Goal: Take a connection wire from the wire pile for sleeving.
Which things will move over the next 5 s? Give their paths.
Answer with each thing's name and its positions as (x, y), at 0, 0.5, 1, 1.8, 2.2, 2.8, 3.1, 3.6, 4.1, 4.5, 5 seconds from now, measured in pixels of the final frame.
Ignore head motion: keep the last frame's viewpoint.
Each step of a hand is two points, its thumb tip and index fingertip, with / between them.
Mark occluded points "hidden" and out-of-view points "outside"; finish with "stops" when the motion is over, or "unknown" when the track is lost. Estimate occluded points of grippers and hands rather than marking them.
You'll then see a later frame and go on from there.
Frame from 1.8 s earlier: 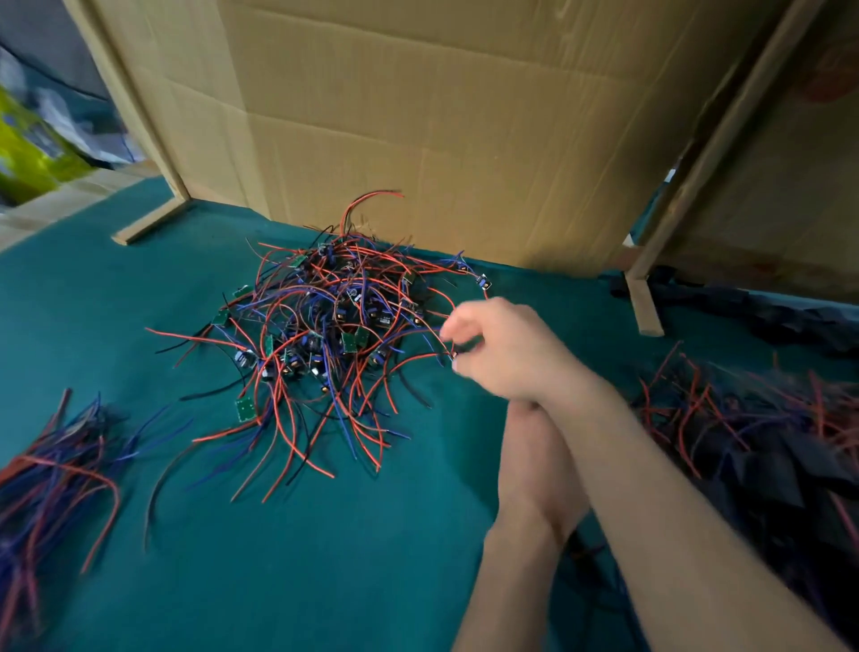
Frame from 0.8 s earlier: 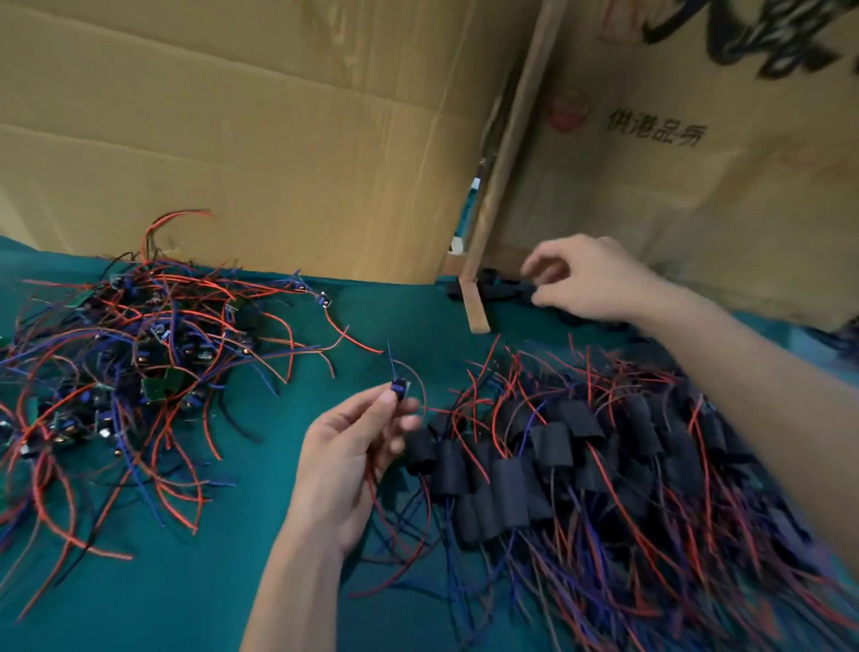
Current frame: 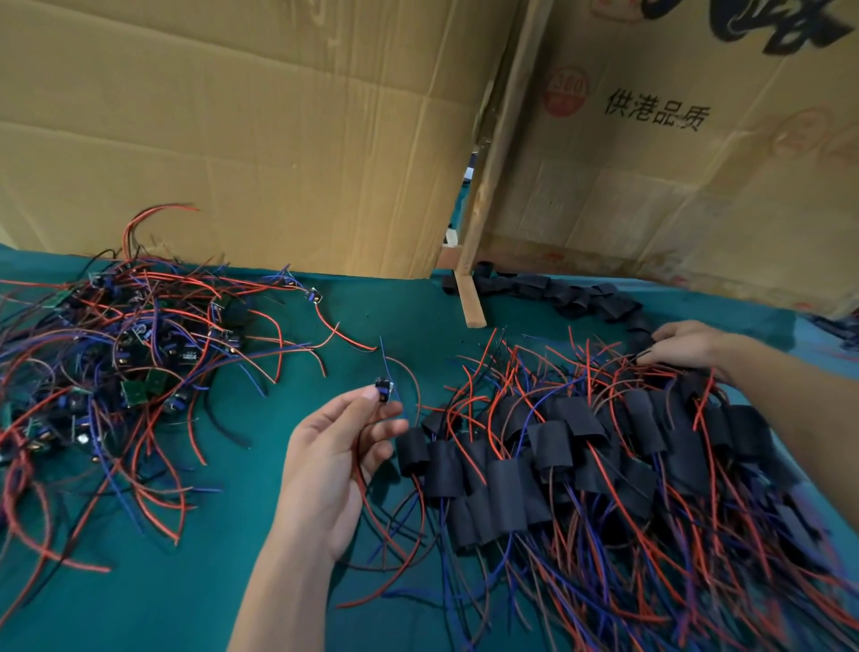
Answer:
small circuit board with wires: (383, 390) (380, 389) (380, 391) (377, 390) (369, 389) (381, 384) (383, 397) (389, 407) (390, 411) (463, 404) hidden
black insulation sleeve: hidden hidden hidden (557, 296) (437, 277) (408, 363) (401, 381) (402, 387) (393, 400) (468, 401) hidden
left hand: (376, 393)/(382, 394) (375, 393)/(380, 392) (372, 393)/(380, 393) (370, 395)/(377, 395) (367, 390)/(371, 387) (377, 395)/(397, 381) (384, 402)/(396, 373) (395, 414)/(405, 396) (393, 401)/(390, 393) (363, 392)/(373, 379) (361, 409)/(364, 390)
right hand: (634, 360)/(651, 343) (612, 277)/(614, 265) (570, 333)/(572, 316) (554, 312)/(552, 296) (435, 280)/(431, 266) (398, 368)/(394, 350) (395, 384)/(390, 369) (395, 392)/(387, 380) (384, 396)/(366, 379) (440, 392)/(429, 364) (315, 327)/(301, 319)

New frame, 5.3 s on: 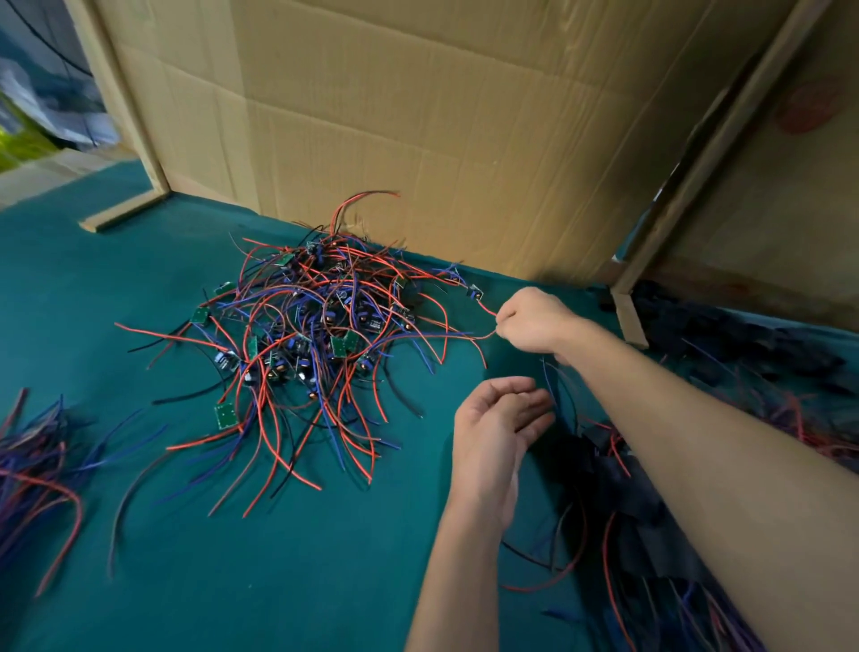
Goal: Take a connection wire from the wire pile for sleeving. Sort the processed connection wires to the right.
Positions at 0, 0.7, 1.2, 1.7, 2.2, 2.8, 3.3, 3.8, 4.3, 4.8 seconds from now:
small circuit board with wires: (476, 292) (509, 410) (515, 430) (536, 436) (534, 432) (532, 428) (541, 430) (555, 441) (555, 445) (552, 436)
black insulation sleeve: hidden hidden hidden (727, 289) (578, 389) (627, 356) (619, 347) (613, 335) (620, 357) (622, 375)
left hand: (530, 405)/(537, 386) (522, 381)/(539, 377) (535, 387)/(567, 397) (550, 411)/(575, 416) (548, 391)/(561, 422) (550, 399)/(577, 390) (560, 406)/(585, 402) (568, 427)/(601, 427) (560, 432)/(603, 444) (559, 420)/(588, 425)
right hand: (509, 322)/(504, 329) (596, 463)/(565, 443) (689, 386)/(700, 368) (687, 320)/(706, 285) (554, 423)/(570, 375) (617, 357)/(633, 336) (627, 349)/(638, 340) (616, 342)/(633, 325) (619, 355)/(629, 331) (621, 375)/(629, 342)

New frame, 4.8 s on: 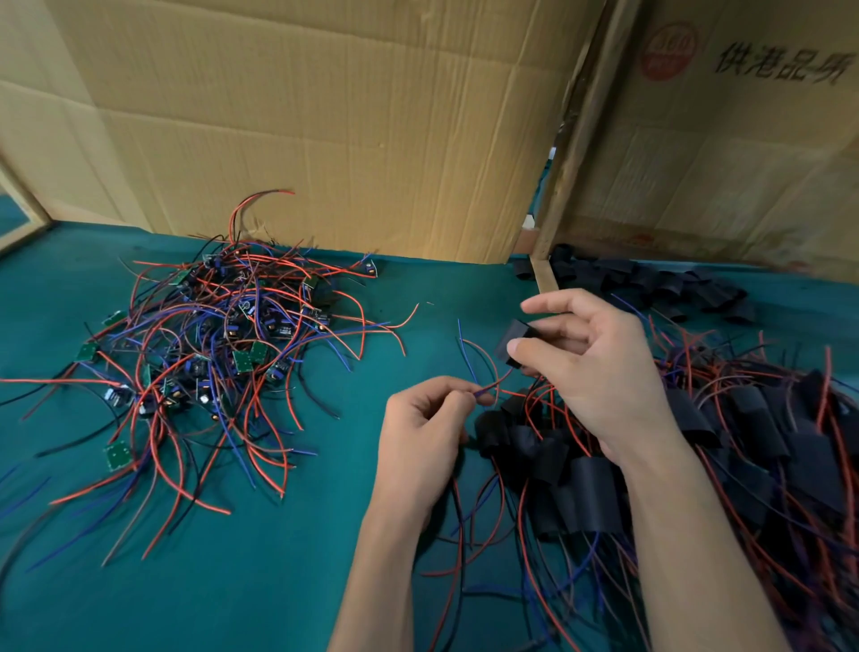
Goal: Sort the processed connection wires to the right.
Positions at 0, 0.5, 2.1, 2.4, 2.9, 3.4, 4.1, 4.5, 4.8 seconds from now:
small circuit board with wires: (466, 414) (455, 385) hidden hidden hidden hidden hidden hidden hidden
black insulation sleeve: (515, 343) (462, 362) hidden hidden hidden hidden hidden hidden hidden
small circuit board with wires: hidden hidden (239, 379) (263, 372) (372, 300) (448, 386) (440, 407) (436, 402) (445, 401)
black insulation sleeve: hidden hidden hidden hidden hidden hidden (597, 294) (583, 254) (573, 262)
left hand: (465, 398)/(493, 398) (459, 387)/(444, 371) (449, 389)/(458, 380) unknown
right hand: (513, 343)/(519, 309) (458, 367)/(468, 333) (470, 327)/(468, 314) (276, 372)/(272, 354) (386, 304)/(379, 301) (507, 321)/(495, 317) (597, 300)/(604, 290) (580, 239)/(601, 225) (588, 255)/(607, 253)

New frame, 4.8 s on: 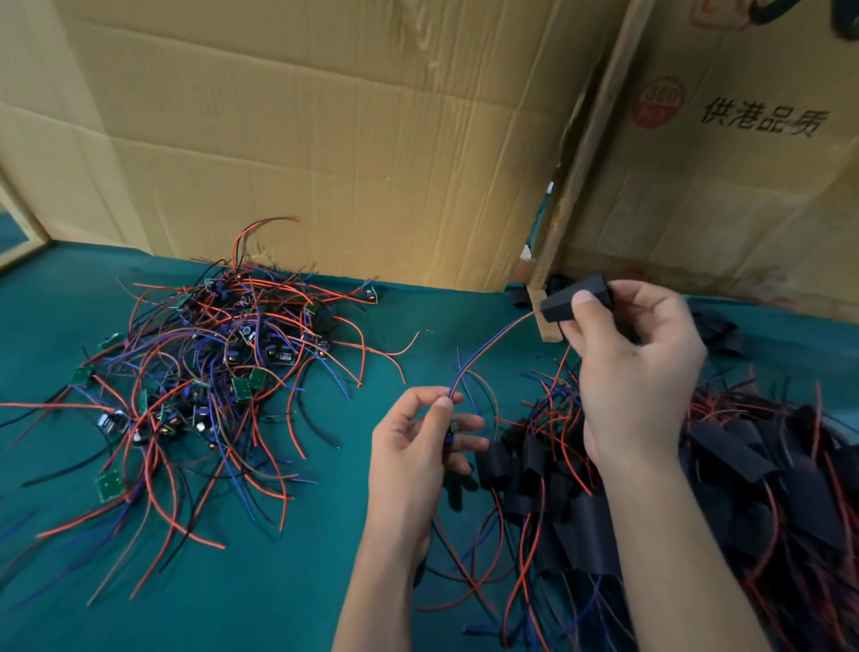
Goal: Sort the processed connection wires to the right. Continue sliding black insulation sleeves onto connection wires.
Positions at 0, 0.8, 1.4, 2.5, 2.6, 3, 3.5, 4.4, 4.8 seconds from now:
small circuit board with wires: (448, 433) (462, 437) (459, 437) (465, 419) (465, 420) (479, 411) (489, 411) hidden hidden
black insulation sleeve: (574, 298) (601, 313) (596, 322) (482, 387) (482, 388) (506, 372) (516, 370) hidden hidden
left hand: (444, 401)/(457, 405) (460, 409)/(482, 402) (458, 408)/(481, 402) (461, 426)/(451, 388) (461, 428)/(452, 387) (479, 419)/(473, 403) (484, 423)/(486, 408) (465, 444)/(481, 404) unknown
right hand: (589, 292)/(607, 290) (611, 309)/(623, 314) (601, 322)/(607, 320) (486, 368)/(498, 361) (487, 370)/(493, 369) (501, 367)/(482, 347) (504, 359)/(505, 367) (405, 380)/(409, 378) (243, 399)/(237, 371)

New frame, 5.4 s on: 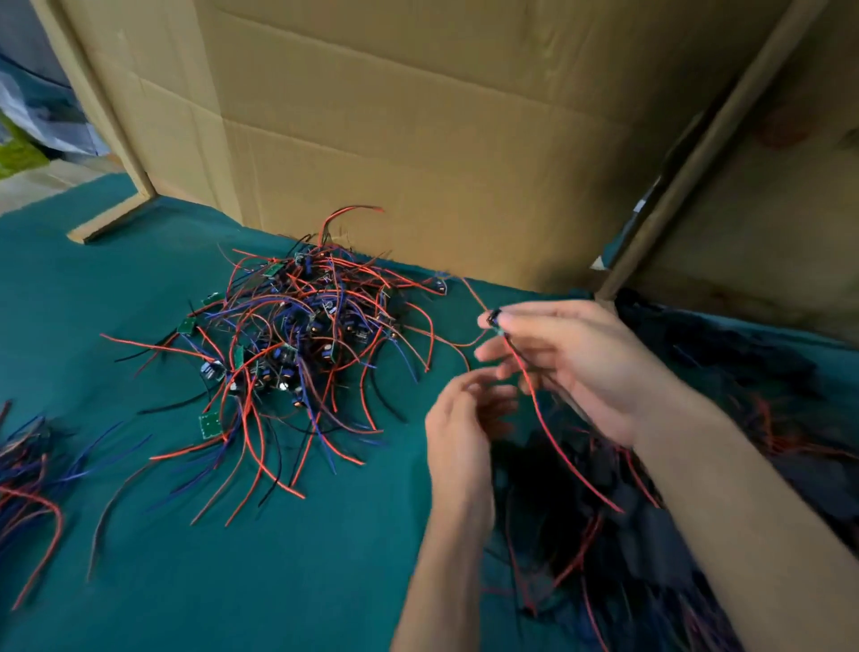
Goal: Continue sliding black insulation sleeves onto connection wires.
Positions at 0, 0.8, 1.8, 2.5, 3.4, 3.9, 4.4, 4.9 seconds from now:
small circuit board with wires: (495, 320) (524, 435) (521, 440) (519, 442) (547, 423) (550, 407) (541, 411) (540, 409)
black insulation sleeve: hidden hidden (670, 341) (598, 352) (568, 387) (579, 374) (567, 382) (563, 383)
left hand: (483, 382)/(514, 377) (522, 398)/(554, 404) (521, 401)/(548, 389) (520, 402)/(540, 388) (545, 437)/(533, 373) (545, 420)/(532, 397) (541, 419)/(525, 398) (538, 416)/(526, 396)
right hand: (493, 323)/(480, 330) (635, 354)/(628, 327) (669, 333)/(673, 343) (620, 341)/(616, 343) (585, 363)/(577, 372) (599, 356)/(593, 363) (594, 343)/(583, 353) (571, 368)/(575, 360)

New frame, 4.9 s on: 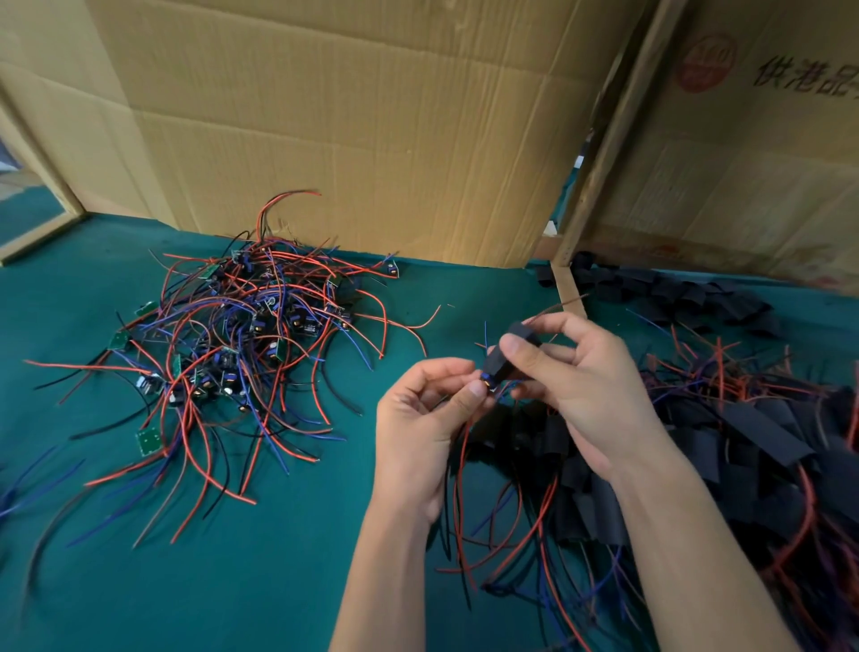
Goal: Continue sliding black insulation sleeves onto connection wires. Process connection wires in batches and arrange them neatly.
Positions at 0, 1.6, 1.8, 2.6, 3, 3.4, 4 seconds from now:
small circuit board with wires: hidden (352, 332) (381, 318) (397, 364) (413, 369) (442, 386) (436, 401)
small circuit board with blue component: hidden (340, 317) (370, 306) (375, 342) (331, 233) hidden hidden
right hand: (511, 338)/(521, 329) (337, 339)/(353, 324) (369, 320)/(383, 316) (371, 355)/(379, 368) (322, 238)/(329, 246) (612, 278)/(617, 274) (630, 323)/(653, 307)

